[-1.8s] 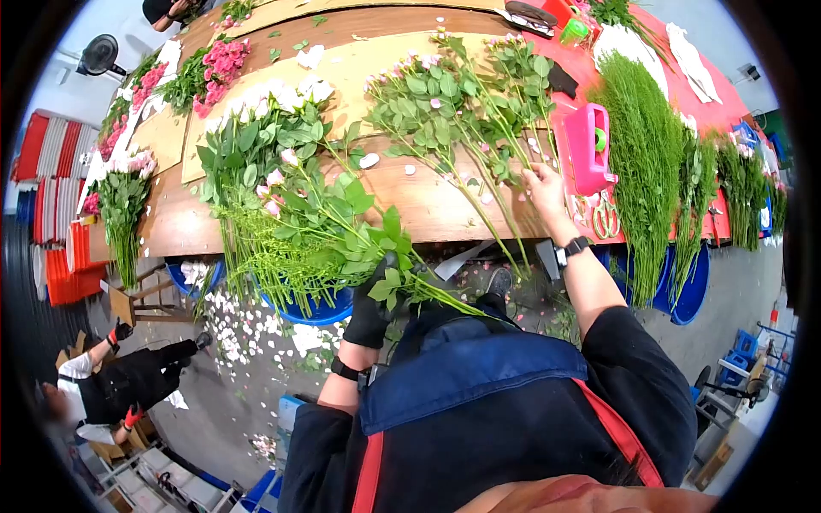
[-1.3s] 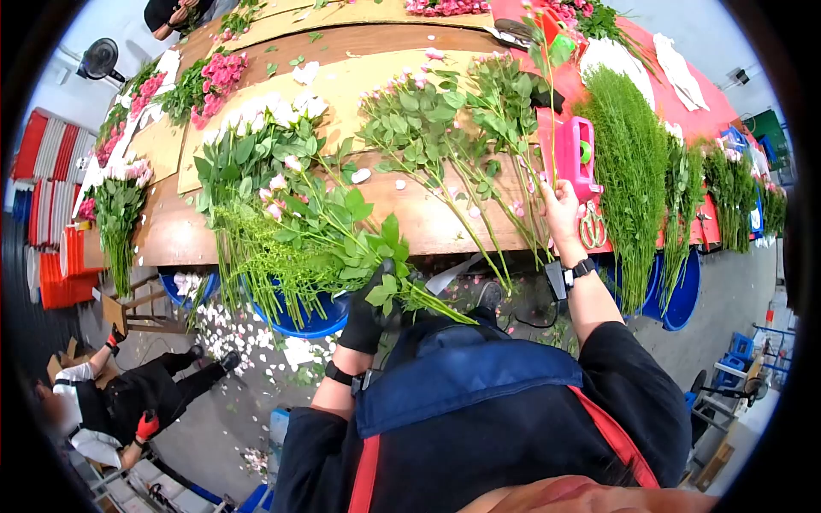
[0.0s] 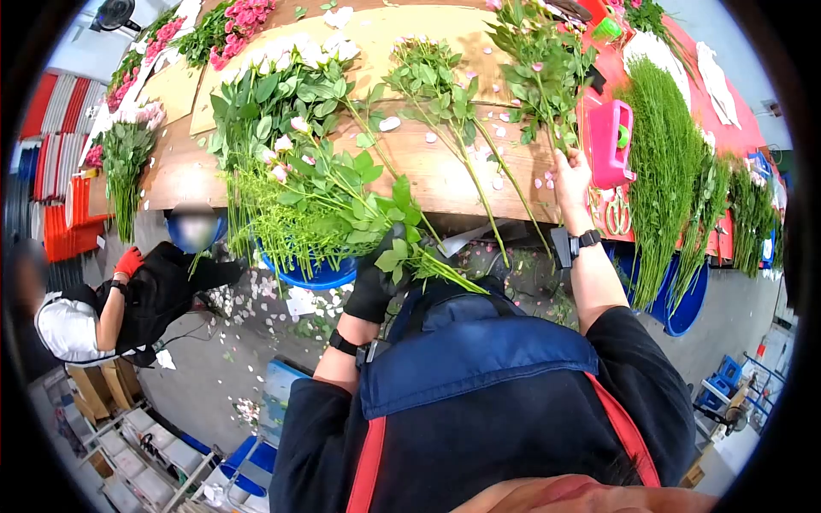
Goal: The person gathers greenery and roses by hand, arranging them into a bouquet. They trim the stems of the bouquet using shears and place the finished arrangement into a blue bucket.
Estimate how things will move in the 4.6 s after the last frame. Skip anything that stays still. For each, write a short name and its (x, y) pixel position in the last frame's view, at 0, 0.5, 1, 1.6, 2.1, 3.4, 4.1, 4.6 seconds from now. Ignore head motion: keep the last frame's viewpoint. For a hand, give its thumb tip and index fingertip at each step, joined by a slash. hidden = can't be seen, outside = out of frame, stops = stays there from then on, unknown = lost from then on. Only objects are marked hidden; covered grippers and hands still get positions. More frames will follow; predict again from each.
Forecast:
bouquet of pink and white roses with greenery: (344, 208) (340, 209) (342, 213) (363, 188) (331, 188) (352, 182) (373, 178) (373, 177)
single pink rose stem: hidden hidden hidden (394, 179) (400, 147) hidden hidden hidden
pink spray rose sprigs: (545, 77) (543, 85) (543, 85) (543, 85) (543, 85) (543, 85) (558, 88) (553, 86)
leafy spray rose stem: (446, 115) (448, 82) (490, 75) (470, 91) stops
left hand: (408, 263)/(398, 227) (410, 264)/(400, 231) (408, 264)/(398, 232) (409, 259)/(412, 233) (366, 264)/(380, 239) (417, 237)/(420, 212) (449, 238)/(438, 211) (439, 235)/(434, 213)
right hand: (556, 150)/(559, 148) (493, 171)/(500, 172) (528, 157)/(533, 155) (449, 259)/(451, 253) (434, 251)/(440, 247) (545, 144)/(552, 145) (578, 139)/(582, 140) (574, 150)/(582, 154)

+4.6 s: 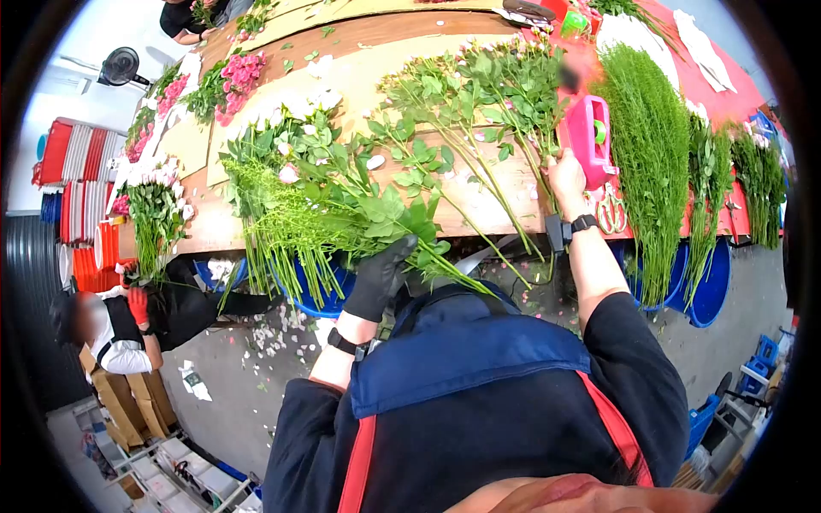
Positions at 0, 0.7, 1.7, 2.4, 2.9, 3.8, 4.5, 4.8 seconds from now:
bouquet of pink and white roses with greenery: (353, 215) (331, 219) (338, 206) (272, 260) (254, 269) (216, 293) (200, 307) (202, 317)
pink spray rose sprigs: (526, 96) (505, 107) (441, 109) (317, 206) (288, 229) hidden hidden hidden
left hand: (416, 260)/(410, 240) (372, 268)/(375, 248) (379, 262)/(383, 242) (320, 294)/(323, 277) (292, 305)/(294, 290) (228, 303)/(248, 282) (223, 302)/(231, 290) (226, 311)/(232, 298)
right hand: (550, 156)/(559, 159) (516, 154)/(524, 156) (481, 220)/(479, 222) (371, 286)/(368, 285) (332, 306)/(329, 300) (283, 311)/(283, 305) (251, 230)/(261, 233) (233, 233)/(253, 230)

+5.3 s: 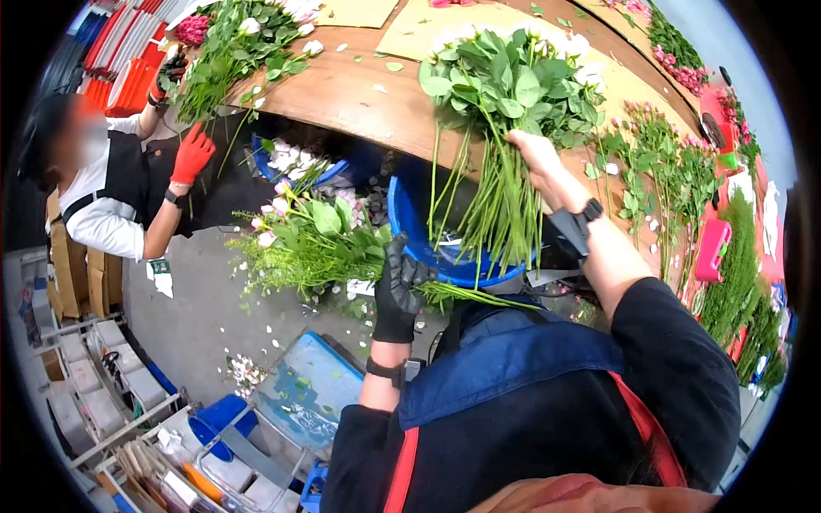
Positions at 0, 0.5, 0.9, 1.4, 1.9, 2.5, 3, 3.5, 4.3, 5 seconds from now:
bouquet of pink and white roses with greenery: (331, 246) (394, 193) (426, 168) (476, 177) (456, 180) (425, 180) (404, 200) (464, 169) (715, 251) (710, 281)
white roses with broad leaves: (500, 96) (557, 78) (654, 119) (527, 152) (493, 168) (448, 168) hidden hidden hidden hidden
left hand: (389, 249)/(407, 236) (449, 212)/(466, 204) (490, 200)/(503, 195) (533, 238)/(541, 231) (503, 261)/(504, 237) (487, 261)/(485, 237) (465, 253)/(470, 233) (508, 233)/(512, 221) (699, 304)/(692, 296) (714, 301)/(711, 289)
right hand: (505, 135)/(503, 144) (575, 150)/(571, 163) (639, 201)/(633, 210) (562, 261)/(551, 269) (546, 269)/(543, 271) (517, 266)/(523, 259) (526, 151)/(536, 158) (550, 268)/(549, 255) (699, 315)/(703, 296) (726, 274)/(722, 274)

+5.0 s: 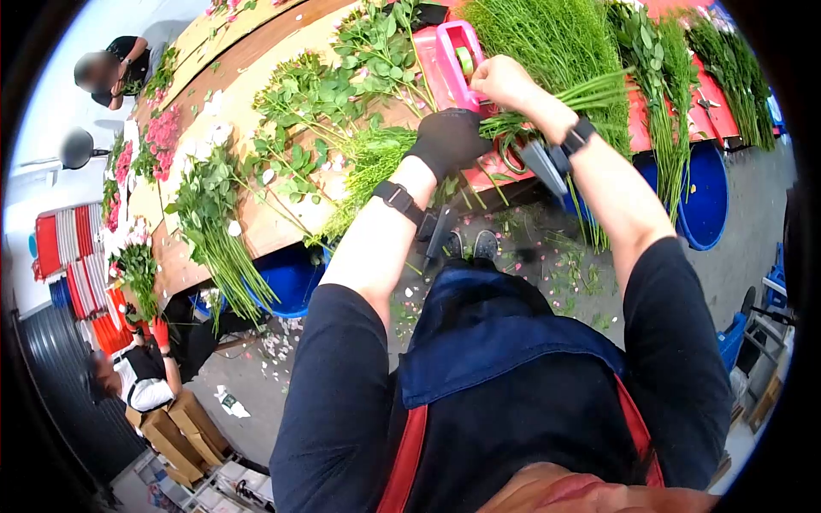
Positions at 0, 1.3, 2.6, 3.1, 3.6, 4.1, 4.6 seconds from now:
bouquet of pink and white roses with greenery: (404, 154) (376, 175) (684, 106) stops
left hand: (486, 145)/(473, 133) (469, 171)/(448, 162) (657, 115)/(651, 103) (606, 171)/(599, 176) (625, 180)/(617, 173) (611, 186)/(621, 163) (642, 171)/(644, 124)
right hand: (470, 89)/(479, 93) (507, 138)/(479, 154) (690, 129)/(699, 126) (634, 183)/(639, 187) (631, 184)/(633, 186) (674, 170)/(674, 176) (750, 211)/(746, 212)

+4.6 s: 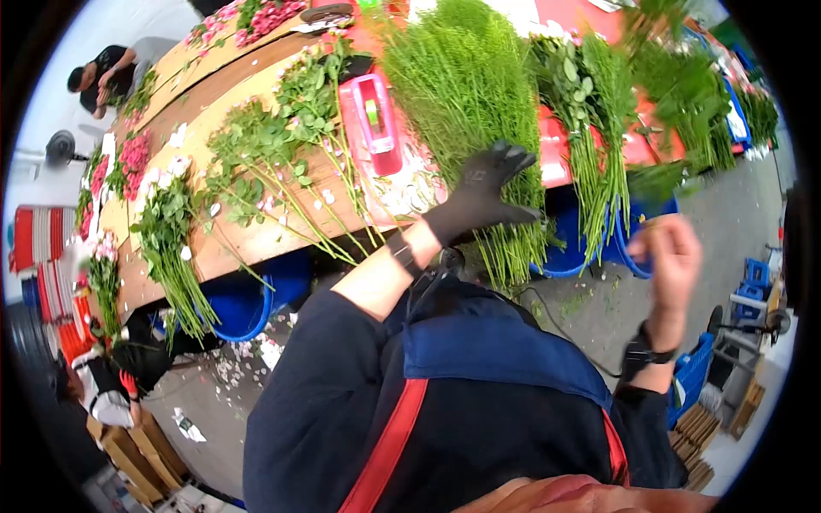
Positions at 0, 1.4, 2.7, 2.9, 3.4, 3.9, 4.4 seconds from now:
bouquet of feathery greenery and roses: (667, 103) (178, 283) (183, 237) (183, 243) (175, 242) (179, 238) (177, 234)
leafy spray rose stem: (263, 147) (263, 147) (263, 147) (263, 147) (281, 133) (292, 131) (248, 132)
thin leafy rose stem: (244, 190) (213, 209) (176, 222) hidden hidden hidden hidden
left hand: (523, 204)/(529, 158) (193, 285)/(205, 269) (200, 249)/(215, 238) (209, 251)/(224, 245) (202, 251)/(212, 246) (204, 249)/(214, 243) (207, 249)/(217, 242)
right hand: (653, 230)/(648, 231) (247, 248)/(250, 247) (230, 262)/(232, 259) (244, 216)/(252, 215) (273, 197)/(282, 192) (297, 195)/(302, 192) (258, 222)/(258, 212)

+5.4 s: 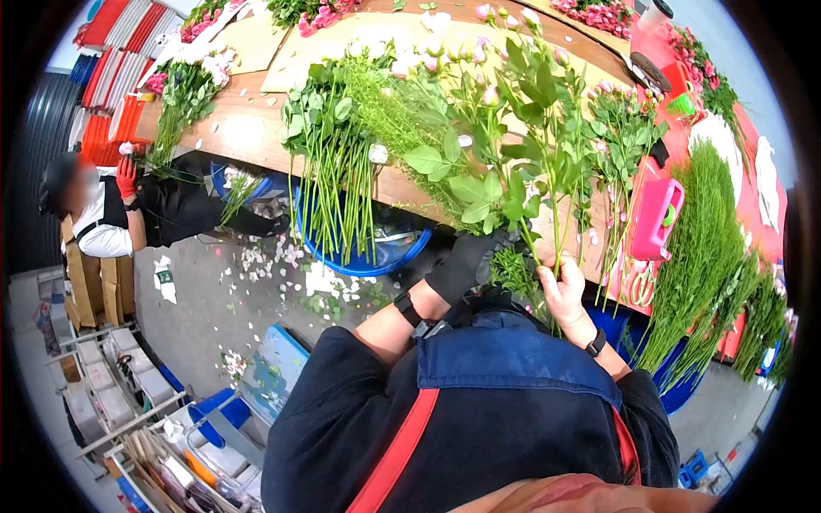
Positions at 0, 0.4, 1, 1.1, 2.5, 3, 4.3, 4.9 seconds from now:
bouquet of feathery greenery and roses: (449, 167) (466, 167) (490, 169) (484, 174) (222, 249) (283, 179) (252, 241) (249, 228)
leafy spray rose stem: (545, 128) (501, 152) (491, 165) (477, 166) hidden hidden hidden hidden
white rose stems: hidden hidden hidden (400, 102) (315, 119) (439, 87) (204, 217) (208, 210)
left hand: (505, 240)/(514, 229) (522, 238)/(535, 225) (540, 236)/(553, 224) (528, 232)/(538, 221) (248, 246)/(256, 246) (323, 197)/(339, 194) (283, 240)/(298, 252) (285, 238)/(304, 238)
right hand: (540, 267)/(547, 266) (533, 274)/(540, 272) (532, 287)/(541, 281) (526, 294)/(537, 285) (341, 144)/(354, 144) (454, 173)/(451, 179) (313, 163)/(326, 162) (321, 163)/(334, 165)

